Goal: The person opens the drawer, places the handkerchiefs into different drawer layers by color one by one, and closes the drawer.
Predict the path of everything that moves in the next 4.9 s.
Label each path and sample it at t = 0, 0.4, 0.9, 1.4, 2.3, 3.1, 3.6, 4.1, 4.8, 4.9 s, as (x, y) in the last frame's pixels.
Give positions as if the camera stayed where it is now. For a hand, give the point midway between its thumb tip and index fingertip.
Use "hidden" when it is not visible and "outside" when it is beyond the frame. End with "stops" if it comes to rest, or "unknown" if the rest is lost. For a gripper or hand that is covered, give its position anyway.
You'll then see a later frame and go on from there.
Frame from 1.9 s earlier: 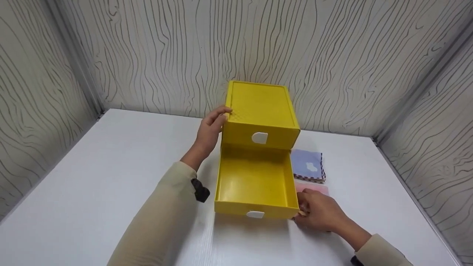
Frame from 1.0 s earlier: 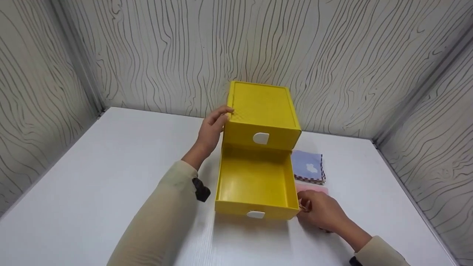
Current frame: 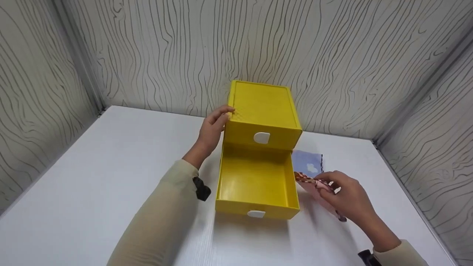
pink handkerchief: (317, 194) (320, 190) (324, 180) (313, 173) (272, 167) (261, 166) (256, 165) (254, 164) stops
right hand: (323, 191) (330, 186) (341, 179) (332, 173) (280, 166) (265, 171) (262, 174) (258, 173) (253, 178) (254, 179)

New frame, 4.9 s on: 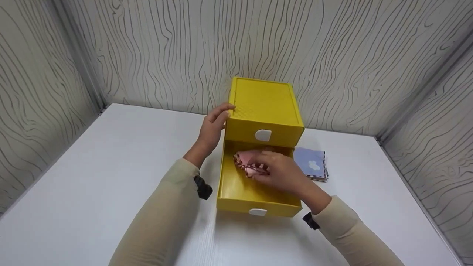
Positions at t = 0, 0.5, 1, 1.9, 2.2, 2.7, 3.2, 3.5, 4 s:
right hand: (255, 177) (254, 185) (257, 182) (269, 197) (270, 203) (270, 213) (268, 222) (266, 226) (261, 229)

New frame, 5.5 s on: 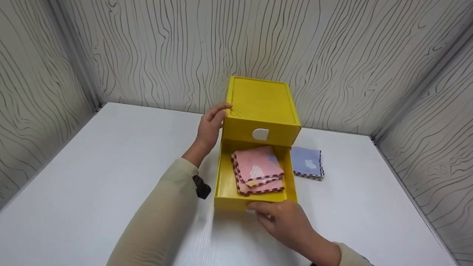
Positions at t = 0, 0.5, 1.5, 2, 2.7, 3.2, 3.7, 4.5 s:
yellow drawer with white handle: (253, 202) (254, 197) (254, 170) (254, 155) (253, 148) stops
right hand: (256, 218) (258, 212) (258, 183) (259, 167) (259, 157) (260, 160) (258, 167) (255, 179)

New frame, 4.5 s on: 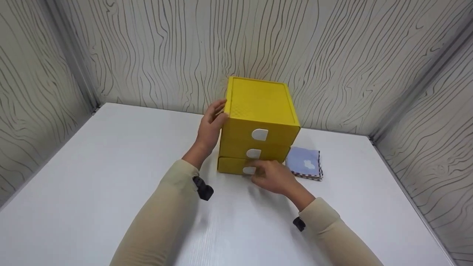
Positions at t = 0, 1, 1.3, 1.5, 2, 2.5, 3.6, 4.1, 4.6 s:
yellow drawer with white handle: (248, 166) (248, 166) (248, 167) (248, 169) (248, 173) (248, 183) (247, 206) (246, 210) (249, 211)
right hand: (254, 180) (251, 177) (252, 178) (252, 180) (253, 184) (254, 194) (252, 219) (251, 223) (262, 211)

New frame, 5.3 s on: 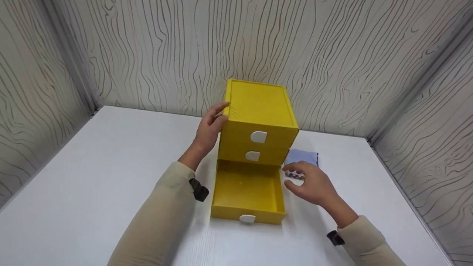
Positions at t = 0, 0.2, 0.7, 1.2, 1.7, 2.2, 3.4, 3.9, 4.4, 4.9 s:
blue handkerchief: (302, 159) (302, 159) (302, 159) (302, 159) (300, 161) (301, 158) (305, 164) (316, 163) (316, 171) (312, 180)
right hand: (290, 182) (291, 177) (291, 173) (291, 175) (287, 174) (291, 172) (312, 171) (325, 165) (331, 168) (329, 178)

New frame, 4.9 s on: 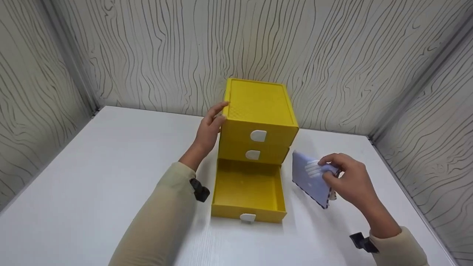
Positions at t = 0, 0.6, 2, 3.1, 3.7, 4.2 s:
blue handkerchief: (312, 178) (296, 180) (250, 180) (241, 177) (249, 184) (249, 184)
right hand: (329, 176) (316, 178) (255, 184) (244, 190) (247, 191) (253, 202)

